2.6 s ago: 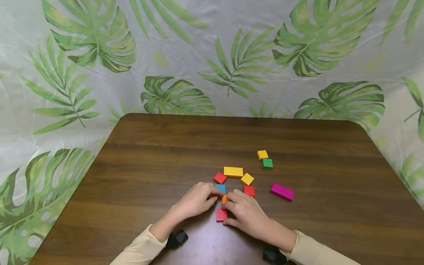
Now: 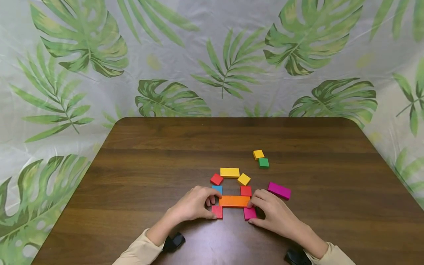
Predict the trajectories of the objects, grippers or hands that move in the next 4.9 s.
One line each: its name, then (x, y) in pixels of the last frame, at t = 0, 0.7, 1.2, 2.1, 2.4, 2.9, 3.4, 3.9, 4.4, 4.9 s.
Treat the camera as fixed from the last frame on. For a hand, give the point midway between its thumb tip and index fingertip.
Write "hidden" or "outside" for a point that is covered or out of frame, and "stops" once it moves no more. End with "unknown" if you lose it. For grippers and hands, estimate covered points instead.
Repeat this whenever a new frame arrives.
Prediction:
green square block: (264, 163) (264, 163) (264, 164) (264, 169) (263, 175) (262, 219) (255, 230) stops
right hand: (251, 215) (264, 178) (267, 165) (267, 170) (266, 176) (264, 221) (258, 232) (259, 234) (259, 233) (265, 197)

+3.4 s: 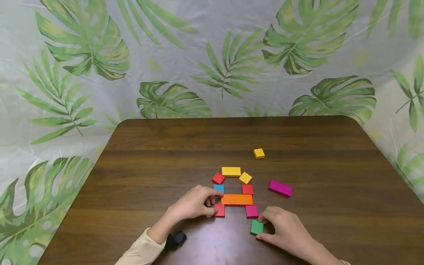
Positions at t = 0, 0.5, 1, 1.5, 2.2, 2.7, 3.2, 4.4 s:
yellow square block: (259, 153) (259, 153) (259, 153) (259, 153) (259, 153) (259, 154) (260, 156) (264, 179)
right hand: (260, 229) (260, 231) (260, 231) (266, 194) (261, 152) (261, 154) (263, 156) (267, 180)

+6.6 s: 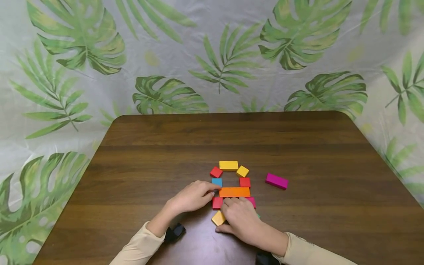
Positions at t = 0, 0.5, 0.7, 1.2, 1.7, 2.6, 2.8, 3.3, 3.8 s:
long magenta block: (277, 181) (277, 181) (277, 181) (277, 181) (267, 195) (237, 236) (236, 230) (234, 226) (234, 225)
right hand: (224, 221) (235, 206) (258, 186) (280, 183) (270, 198) (241, 235) (241, 230) (237, 226) (238, 224)

